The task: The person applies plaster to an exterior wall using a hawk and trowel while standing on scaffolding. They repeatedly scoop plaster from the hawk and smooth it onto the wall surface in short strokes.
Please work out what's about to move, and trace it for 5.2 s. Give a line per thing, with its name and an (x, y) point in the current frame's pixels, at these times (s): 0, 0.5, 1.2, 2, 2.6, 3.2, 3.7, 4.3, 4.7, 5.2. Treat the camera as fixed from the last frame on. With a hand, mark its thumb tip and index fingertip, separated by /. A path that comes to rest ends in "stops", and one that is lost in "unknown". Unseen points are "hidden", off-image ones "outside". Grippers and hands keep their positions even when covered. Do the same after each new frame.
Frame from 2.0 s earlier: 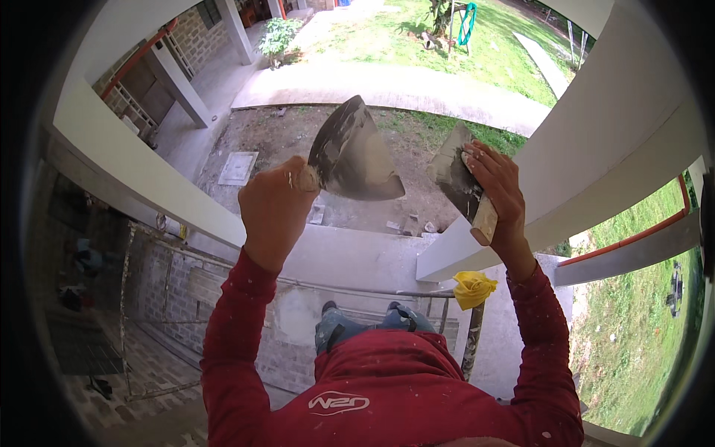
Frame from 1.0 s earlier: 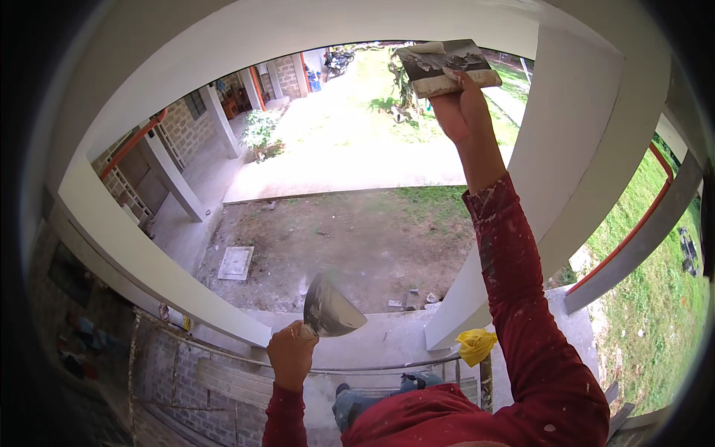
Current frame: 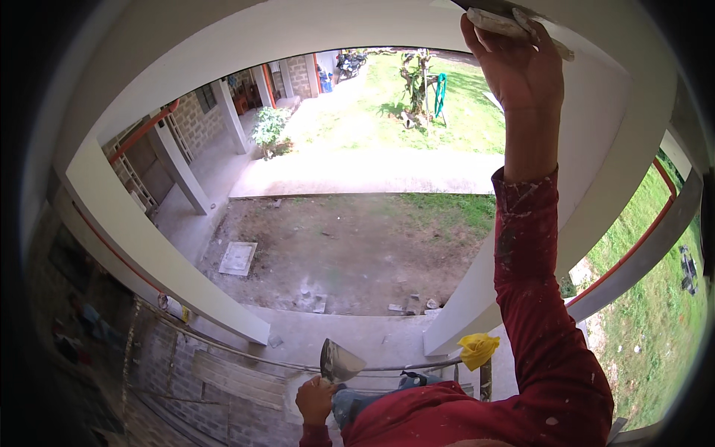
triangular putty knife: (337, 362) (343, 367) (359, 330) (350, 318) (333, 370) (346, 290) (337, 281) (265, 300) (253, 352) (243, 358)
rectangular plastering scraper with wooden grip: (508, 17) (461, 43) (517, 92) (454, 72) (465, 29) (400, 304) (384, 289) (377, 244) (405, 39) (434, 9)
left hand: (337, 384)/(324, 386) (342, 389)/(328, 390) (349, 354)/(338, 350) (341, 342)/(333, 333) (335, 394)/(326, 390) (339, 320)/(330, 313) (318, 310)/(310, 299) (267, 335)/(260, 326) (256, 383)/(253, 377) (251, 391)/(240, 385)
right hand: (519, 21)/(511, 10) (463, 38)/(457, 29) (532, 118)/(520, 86) (455, 77)/(454, 65) (472, 25)/(462, 14) (409, 318)/(397, 293) (394, 304)/(382, 295) (377, 258)/(372, 238) (410, 34)/(398, 33) (433, 20)/(422, 13)

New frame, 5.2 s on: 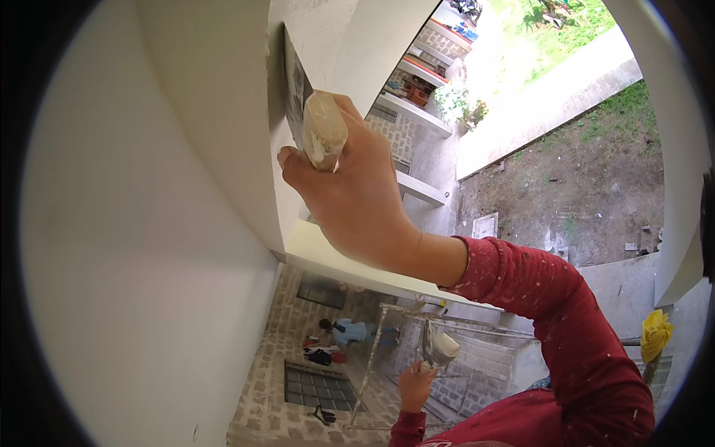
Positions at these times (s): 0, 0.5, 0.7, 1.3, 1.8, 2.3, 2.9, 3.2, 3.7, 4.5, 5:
triangular putty knife: (437, 348) (446, 353) (448, 339) (425, 290) (449, 323) (453, 294) (486, 273) (510, 272) (498, 264) (469, 270) (527, 330)
rectangular plastering scraper with wooden grip: (309, 106) (363, 45) (316, 127) (477, 218) outside (409, 267) (506, 289) (517, 301) (562, 257) (532, 219) (405, 7)
left hand: (436, 373)/(431, 368) (442, 379)/(445, 373) (446, 363)/(436, 358) (429, 313)/(424, 305) (445, 344)/(448, 336) (448, 315)/(440, 310) (471, 296)/(469, 295) (497, 296)/(493, 292) (483, 288)/(478, 283) (458, 292)/(455, 293) (514, 353)/(510, 349)
right hand: (314, 127)/(315, 112) (347, 51)/(343, 41) (310, 178)/(305, 116) (494, 227)/(469, 210) outside (423, 283)/(395, 260) (510, 304)/(495, 295) (530, 320)/(509, 306) (567, 280)/(546, 250) (534, 244)/(522, 220) (397, 5)/(388, 4)

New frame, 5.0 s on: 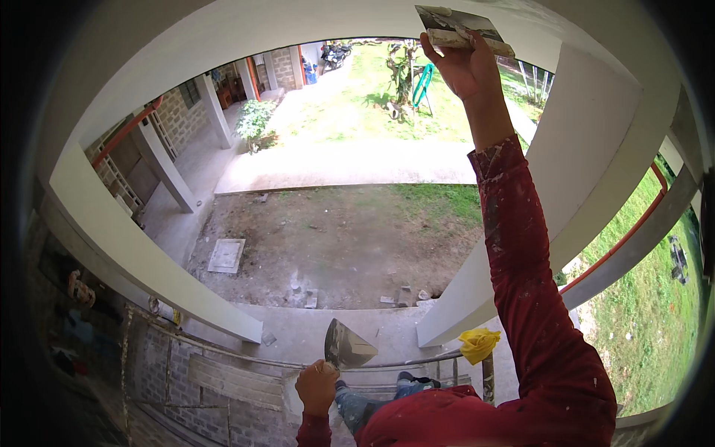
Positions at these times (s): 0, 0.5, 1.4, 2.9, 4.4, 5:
triangular putty knife: (345, 348) (340, 370) (342, 371) (340, 342) (304, 291) (292, 295)
rectangular plastering scraper with wooden grip: (461, 30) (458, 14) (456, 19) (433, 40) (357, 296) (345, 309)
left hand: (337, 372)/(329, 370) (339, 392)/(327, 390) (341, 394)/(331, 394) (333, 369)/(325, 360) (290, 327)/(279, 309) (284, 330)/(273, 315)
right hand: (467, 27)/(451, 17) (464, 10)/outside (453, 17)/(445, 8) (439, 40)/(433, 31) (370, 309)/(358, 296) (356, 322)/(345, 310)

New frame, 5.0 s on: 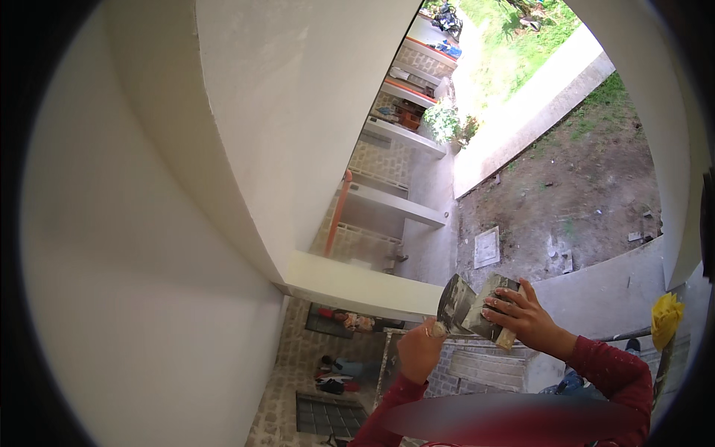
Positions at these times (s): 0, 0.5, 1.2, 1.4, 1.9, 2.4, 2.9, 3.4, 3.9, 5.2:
triangular putty knife: (454, 304) (459, 328) (462, 363) (470, 367) (495, 382) (496, 372) (475, 296) (501, 281) (500, 290) (490, 299)
rectangular plastering scraper with wooden grip: (494, 310) (566, 311) (478, 31) outside outside (356, 59) (464, 293) (514, 274) (526, 280) (497, 310)
left hand: (445, 334)/(438, 323) (452, 353)/(441, 348) (453, 392)/(461, 379) (461, 395)/(468, 382) (487, 406)/(492, 400) (495, 394)/(485, 392) (474, 324)/(470, 322) (492, 308)/(486, 300) (496, 317)/(490, 310) (482, 325)/(482, 325)
right hand: (509, 319)/(489, 312) (562, 314)/(561, 307) (484, 18)/(484, 12) outside outside (338, 47)/(340, 39) (480, 294)/(451, 296) (533, 284)/(505, 281) (545, 289)/(511, 285) (500, 323)/(487, 297)

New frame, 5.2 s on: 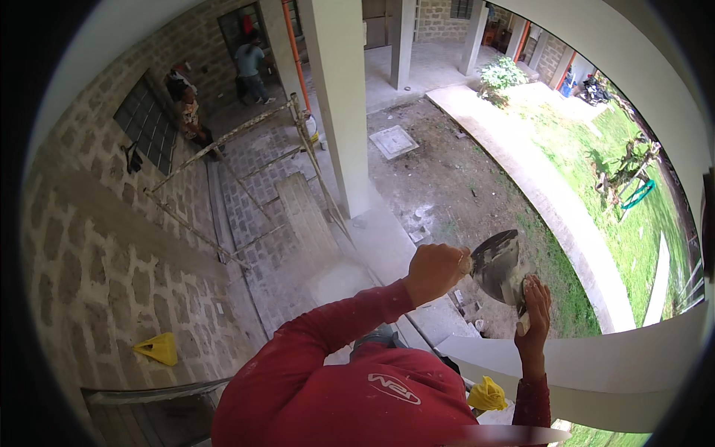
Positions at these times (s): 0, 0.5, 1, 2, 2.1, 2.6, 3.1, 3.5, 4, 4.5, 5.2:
triangular putty knife: (497, 266) (473, 243) (461, 223) (412, 261) (416, 264) (457, 277) (540, 211) (541, 207) (462, 262) (405, 296) (402, 292)
rectangular plastering scraper with wooden grip: (523, 301) (492, 280) (481, 259) (439, 323) (437, 324) (431, 360) (547, 303) (537, 270) (676, 220) (700, 171) hidden
left hand: (464, 266)/(458, 262) (444, 245)/(441, 246) (433, 225)/(428, 225) (391, 267)/(386, 259) (396, 270)/(390, 260) (438, 269)/(435, 263) (506, 190)/(507, 180) (502, 189)/(502, 180) (435, 263)/(432, 256) (384, 304)/(378, 294) (382, 302)/(371, 292)
right hand: (514, 310)/(526, 283) (495, 289)/(490, 268) (479, 277)/(484, 247) (441, 322)/(441, 321) (439, 323)/(439, 322) (434, 358)/(434, 357) (541, 305)/(566, 289) (540, 290)/(550, 264) (678, 227)/(680, 216) unknown

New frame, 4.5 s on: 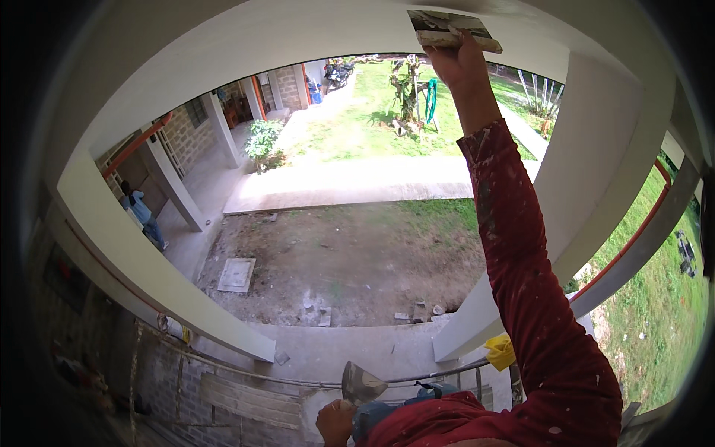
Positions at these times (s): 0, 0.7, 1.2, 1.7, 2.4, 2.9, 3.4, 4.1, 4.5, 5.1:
triangular putty knife: (360, 384) (354, 387) (353, 396) (359, 378) (363, 306) (245, 341) (219, 428) outside outside outside
rectangular plastering scraper with wooden grip: (452, 31) (511, 39) (451, 32) (509, 32) (416, 282) (375, 273) (399, 44) (405, 33) (399, 14) (415, 14)
left hand: (355, 406)/(343, 405) (352, 408)/(338, 410) (352, 415)/(339, 416) (357, 400)/(345, 400) (343, 332)/(334, 329) (254, 378)/(241, 376) outside outside outside outside
right hand: (455, 25)/(450, 15) (531, 44)/(512, 22) (453, 28)/(445, 18) (532, 48)/(511, 21) (421, 297)/(408, 280) (382, 284)/(368, 267) (401, 40)/(383, 38) (399, 25)/(388, 32) (392, 5)/(379, 3) (410, 9)/(401, 6)

